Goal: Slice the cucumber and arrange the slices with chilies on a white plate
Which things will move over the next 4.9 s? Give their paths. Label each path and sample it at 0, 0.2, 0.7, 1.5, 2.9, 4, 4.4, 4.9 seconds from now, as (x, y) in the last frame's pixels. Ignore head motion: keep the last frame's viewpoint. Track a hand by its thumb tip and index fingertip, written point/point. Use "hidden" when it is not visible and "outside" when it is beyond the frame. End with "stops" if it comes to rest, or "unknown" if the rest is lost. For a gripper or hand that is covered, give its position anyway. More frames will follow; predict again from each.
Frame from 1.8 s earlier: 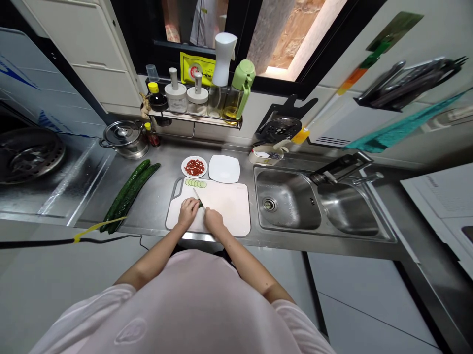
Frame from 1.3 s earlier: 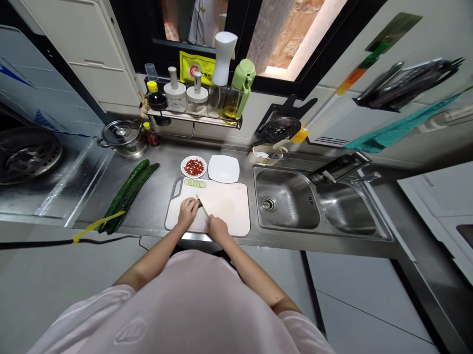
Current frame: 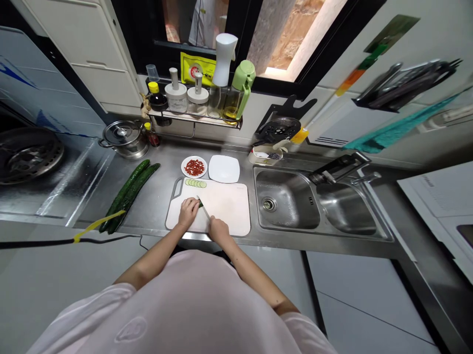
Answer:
kitchen knife: (206, 211) (206, 211) (206, 210) (213, 217) (232, 212) stops
cucumber slice: hidden hidden hidden hidden (214, 198) (212, 193) (207, 185) (207, 184)
left hand: (198, 204)/(200, 203) (198, 204)/(200, 203) (198, 204)/(200, 203) (198, 204)/(200, 202) (213, 202)/(215, 199) (209, 192)/(211, 191) (206, 185)/(207, 181) (205, 187)/(206, 183)
right hand: (213, 224)/(212, 223) (213, 223)/(211, 221) (213, 221)/(211, 220) (219, 229)/(219, 229) (235, 220)/(235, 208) (239, 222)/(238, 210) stops

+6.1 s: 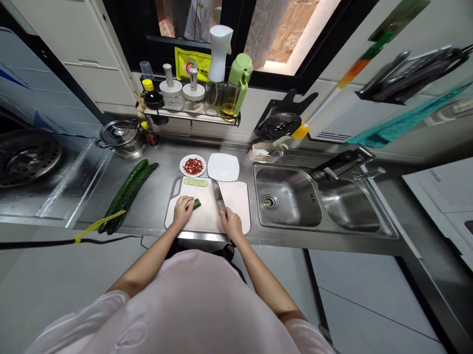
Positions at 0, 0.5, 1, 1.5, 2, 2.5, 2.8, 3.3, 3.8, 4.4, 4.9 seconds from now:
kitchen knife: (220, 201) (206, 205) (205, 206) (209, 215) (206, 208) (206, 209) (207, 212) (202, 204) (206, 210) (200, 202) (205, 210)
right hand: (223, 212)/(223, 213) (212, 215)/(212, 214) (211, 217)/(211, 217) (216, 226)/(216, 225) (212, 219)/(211, 219) (213, 220)/(211, 219) (214, 223)/(213, 222) (208, 214)/(208, 213) (212, 221)/(212, 221) (207, 210)/(205, 209) (212, 220)/(210, 219)

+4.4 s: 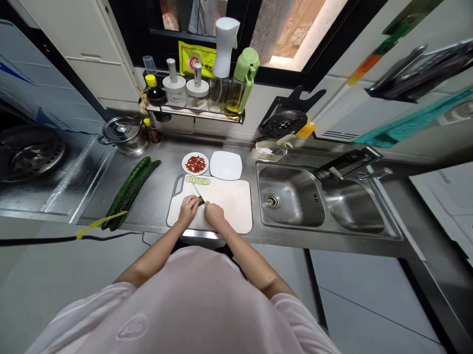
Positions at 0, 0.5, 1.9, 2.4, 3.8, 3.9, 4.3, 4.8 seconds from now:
kitchen knife: (202, 201) (207, 208) (205, 204) (206, 205) (207, 209) (206, 207) (202, 201) (209, 210)
right hand: (209, 209)/(207, 208) (214, 218)/(213, 218) (212, 214)/(210, 214) (212, 216)/(211, 215) (215, 221)/(213, 219) (214, 218)/(212, 217) (210, 212)/(208, 210) (216, 222)/(214, 220)

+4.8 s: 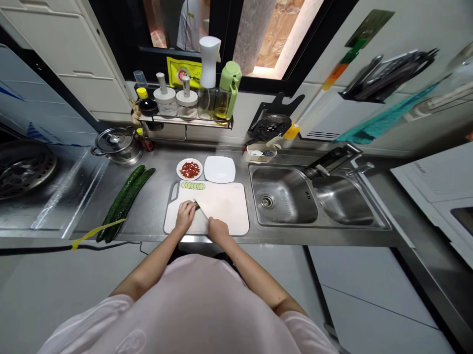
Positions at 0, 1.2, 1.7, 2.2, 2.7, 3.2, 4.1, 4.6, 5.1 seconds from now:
kitchen knife: (205, 214) (205, 216) (208, 220) (217, 218) (223, 212) (224, 213) (229, 218) stops
cucumber slice: hidden hidden hidden hidden (213, 204) (211, 207) (206, 187) stops
left hand: (194, 208)/(197, 205) (194, 208)/(197, 205) (195, 208)/(197, 205) (194, 207)/(196, 204) (199, 202)/(198, 196) (213, 211)/(214, 203) (205, 187)/(205, 184) stops
right hand: (213, 225)/(211, 224) (214, 226)/(212, 225) (217, 231)/(216, 230) (224, 225)/(223, 225) (230, 219)/(227, 208) (229, 220)/(225, 209) (238, 228)/(236, 217) stops

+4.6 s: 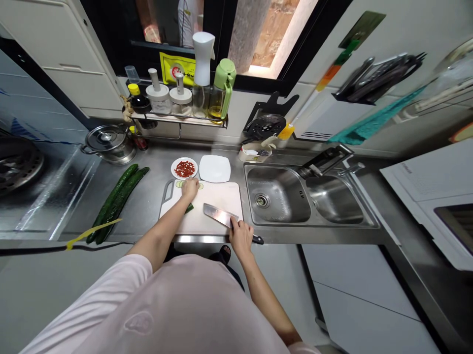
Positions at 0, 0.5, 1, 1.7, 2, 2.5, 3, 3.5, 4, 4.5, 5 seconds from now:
kitchen knife: (225, 217) (223, 216) (226, 212) (223, 209) stops
short cucumber piece: (188, 208) (188, 208) (186, 209) (156, 192) stops
cucumber slice: (200, 186) (200, 186) (200, 186) (200, 186) (200, 186) (200, 186) (200, 186) (200, 186) (199, 186) (193, 197) (191, 199)
left hand: (199, 185)/(198, 185) (200, 184)/(198, 185) (192, 213)/(191, 202) (162, 195)/(156, 188) (159, 193)/(153, 186) (161, 195)/(154, 187) (177, 194)/(174, 186) (200, 189)/(199, 183) (199, 187)/(200, 184) (191, 196)/(192, 193) (187, 199)/(188, 196)
right hand: (233, 229)/(232, 218) (232, 228)/(231, 217) (231, 219)/(231, 214) (229, 217)/(230, 214) stops

